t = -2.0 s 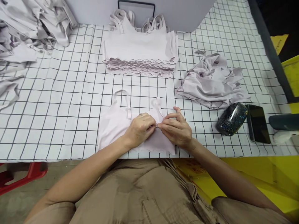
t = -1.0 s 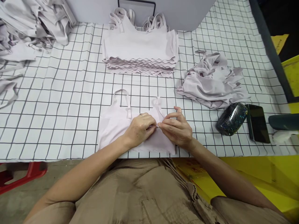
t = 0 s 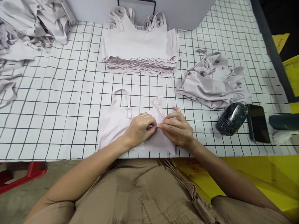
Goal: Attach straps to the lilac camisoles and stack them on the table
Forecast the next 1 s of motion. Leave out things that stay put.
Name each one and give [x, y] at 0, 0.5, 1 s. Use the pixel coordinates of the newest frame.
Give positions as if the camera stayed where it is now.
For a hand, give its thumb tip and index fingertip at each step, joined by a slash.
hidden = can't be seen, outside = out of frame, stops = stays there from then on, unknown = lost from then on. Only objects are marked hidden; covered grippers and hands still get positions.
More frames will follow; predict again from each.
right hand: [162, 126]/[158, 128] [162, 126]/[158, 128] [163, 121]/[161, 124]

